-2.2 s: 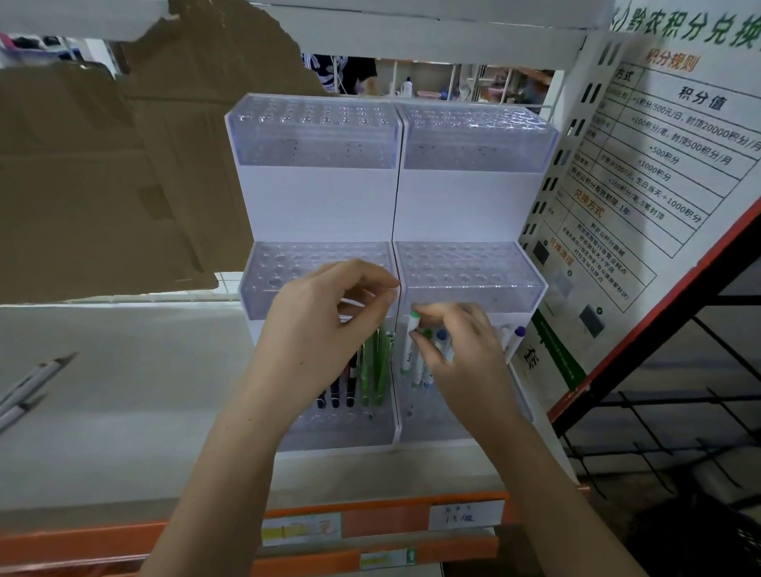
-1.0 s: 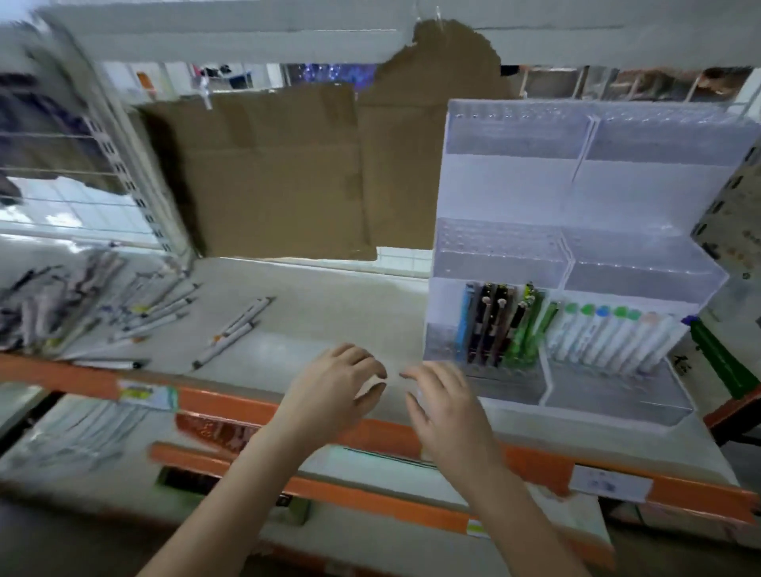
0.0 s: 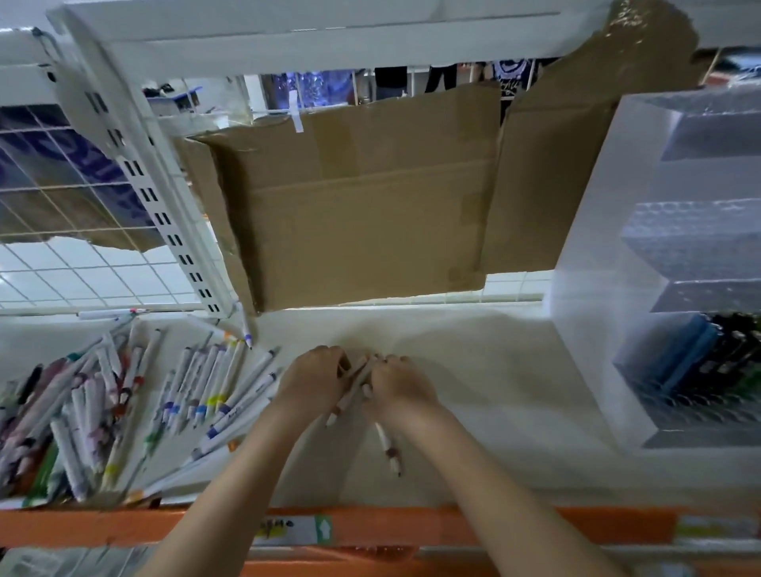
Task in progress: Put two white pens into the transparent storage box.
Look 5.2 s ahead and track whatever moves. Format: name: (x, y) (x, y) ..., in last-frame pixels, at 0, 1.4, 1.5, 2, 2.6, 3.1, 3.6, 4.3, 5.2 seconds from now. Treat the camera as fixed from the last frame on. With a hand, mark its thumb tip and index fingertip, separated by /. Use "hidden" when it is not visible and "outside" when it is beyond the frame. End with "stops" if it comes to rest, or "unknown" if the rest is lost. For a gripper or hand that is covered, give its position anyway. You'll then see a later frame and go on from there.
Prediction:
white pen with orange cap: (353, 371) outside outside outside outside outside outside outside hidden
white pen with dark red band: (348, 396) outside outside outside outside hidden hidden hidden hidden
white pen with tan band: (386, 445) (386, 445) (386, 445) (386, 445) (386, 445) (386, 445) (386, 445) (386, 445) (354, 376)
left hand: (348, 364)/(341, 365) outside outside outside outside outside outside (567, 438)/(564, 431) (280, 386)/(275, 377)
right hand: (365, 379)/(372, 361) outside outside outside outside outside outside (625, 436)/(596, 421) (382, 355)/(379, 350)

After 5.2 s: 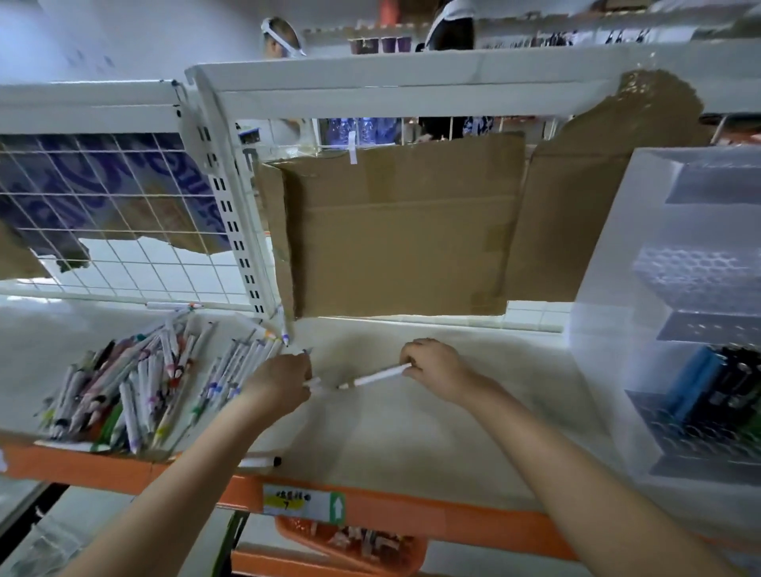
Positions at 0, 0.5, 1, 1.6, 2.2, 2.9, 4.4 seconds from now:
white pen with tan band: (377, 376) (592, 359) outside outside outside outside hidden
white pen with gray cap: (312, 381) (516, 362) outside outside outside outside outside
left hand: (311, 379)/(307, 371) (529, 343)/(545, 333) outside outside outside outside outside
right hand: (404, 363)/(401, 359) (610, 331)/(609, 317) outside outside outside outside outside

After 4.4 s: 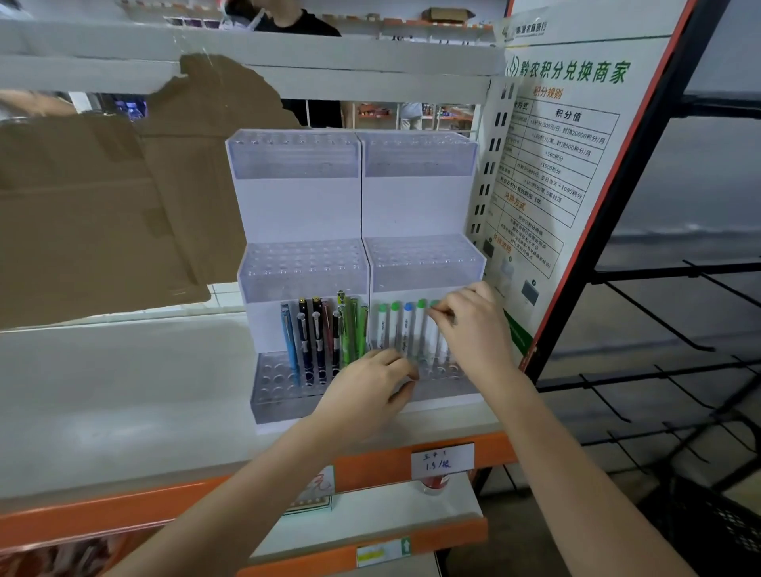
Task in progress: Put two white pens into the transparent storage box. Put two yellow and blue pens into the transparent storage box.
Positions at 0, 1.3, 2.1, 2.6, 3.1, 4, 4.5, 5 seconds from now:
white pen with yellow cap: hidden hidden hidden outside (214, 313) (392, 316) (401, 330) (417, 318)
white pen with blue cap: hidden hidden outside (30, 347) (298, 315) (430, 341) hidden hidden
left hand: (411, 377)/(415, 375) outside outside outside (247, 299)/(222, 287) (400, 305)/(407, 288) (416, 317)/(417, 306) (403, 354)/(406, 346)
right hand: (429, 315)/(440, 321) outside outside (42, 333)/(35, 328) (317, 281)/(309, 264) (422, 314)/(428, 319) (414, 300)/(416, 290) (433, 288)/(435, 277)

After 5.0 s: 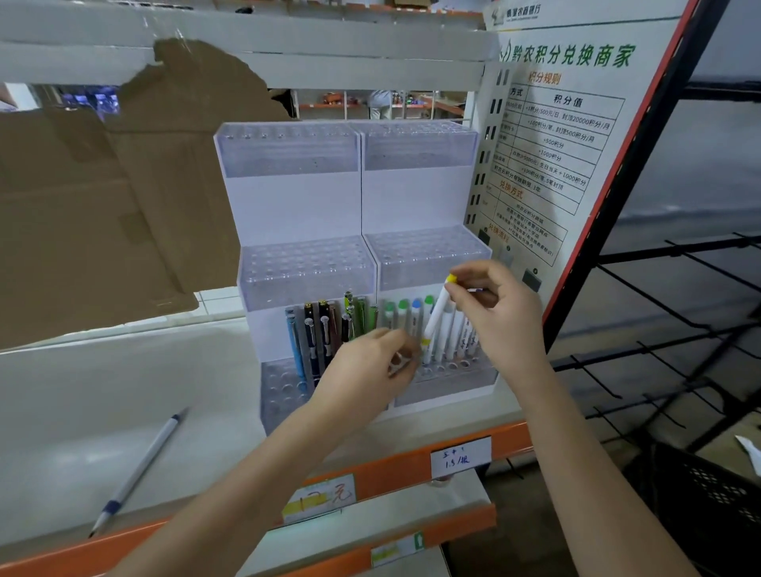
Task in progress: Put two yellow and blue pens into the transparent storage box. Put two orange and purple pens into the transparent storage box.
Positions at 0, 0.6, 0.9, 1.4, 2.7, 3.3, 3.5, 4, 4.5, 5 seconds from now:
white pen with yellow cap: (436, 316) (417, 342) stops
white pen with purple cap: (138, 472) (138, 472) (138, 472) (138, 472) (283, 418) (462, 363) (473, 335) (421, 334) hidden hidden
white pen with orange cap: hidden hidden hidden outside outside (156, 370) (271, 340) (363, 315) (395, 313) (411, 309)
left hand: (419, 354)/(420, 345) (406, 382)/(410, 381) (378, 369)/(383, 370) (132, 408)/(145, 412) outside (269, 343)/(261, 323) (341, 323)/(338, 306) (383, 306)/(387, 289) (401, 304)/(405, 288) (392, 373)/(396, 356)
right hand: (447, 284)/(450, 273) (421, 320)/(426, 315) (413, 303)/(410, 296) (134, 382)/(141, 378) (46, 395)/(41, 386) (358, 319)/(358, 303) (425, 298)/(427, 282) (410, 301)/(412, 299) (405, 321)/(405, 304) (415, 306)/(420, 269)

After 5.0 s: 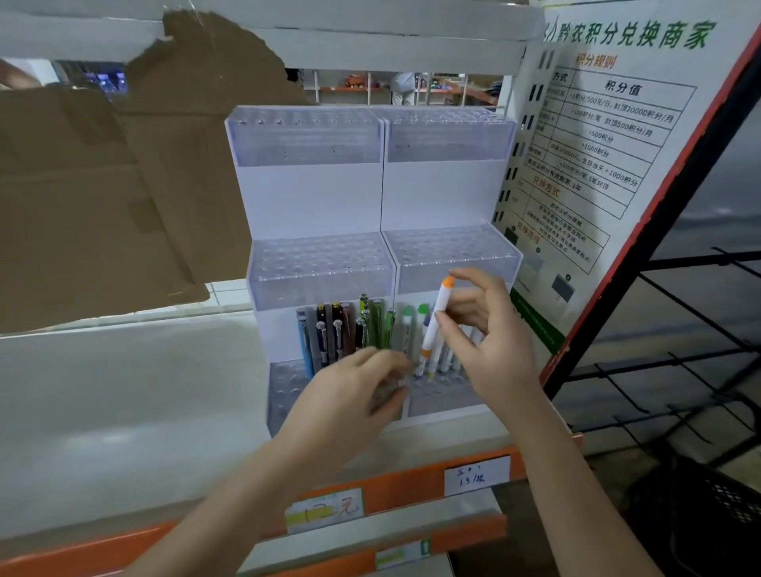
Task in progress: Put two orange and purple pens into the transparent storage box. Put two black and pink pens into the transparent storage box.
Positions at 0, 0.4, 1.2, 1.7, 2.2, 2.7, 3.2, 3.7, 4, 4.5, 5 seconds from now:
white pen with orange cap: (434, 325) (416, 325) (408, 342) (406, 349) hidden hidden hidden hidden hidden hidden hidden
left hand: (408, 387)/(413, 367) (398, 406)/(405, 404) (405, 398)/(410, 399) (367, 379)/(374, 378) (113, 387)/(123, 381) outside outside outside outside outside outside
right hand: (436, 315)/(445, 276) (419, 319)/(422, 288) (406, 316)/(419, 322) (411, 301)/(416, 304) (151, 320)/(167, 325) outside outside outside outside outside outside

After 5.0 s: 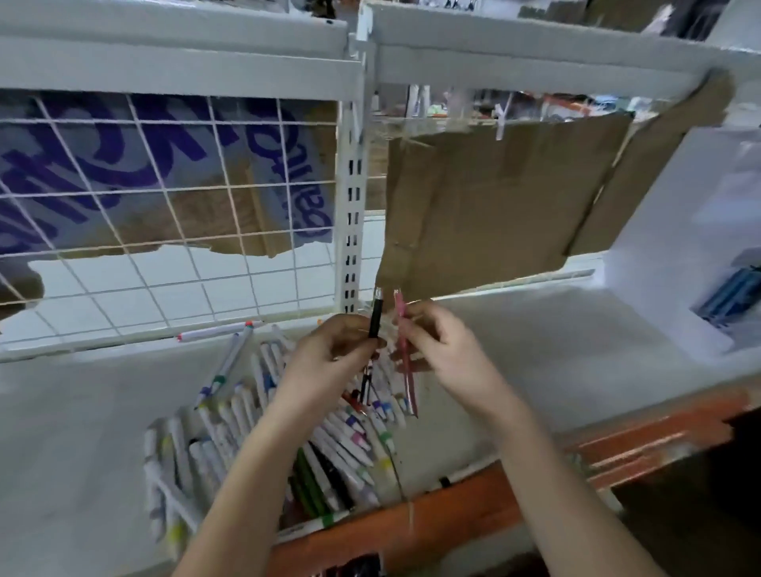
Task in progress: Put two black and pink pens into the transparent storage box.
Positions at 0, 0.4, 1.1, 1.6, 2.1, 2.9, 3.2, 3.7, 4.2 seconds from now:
black pen: (371, 345) (626, 391) outside (745, 317) (723, 302) (702, 300) (700, 301) (705, 305) (712, 308)
pink pen: (405, 353) (671, 410) outside outside outside outside outside outside (747, 291)
left hand: (375, 338)/(383, 329) (632, 390)/(643, 378) outside (755, 312)/outside (729, 296)/(740, 291) (703, 296)/(724, 289) (704, 297)/(720, 291) (709, 301)/(726, 295) (715, 305)/(735, 298)
right hand: (397, 317)/(391, 318) (659, 374)/(647, 375) outside outside/(760, 343) outside outside outside outside (743, 275)/(751, 274)

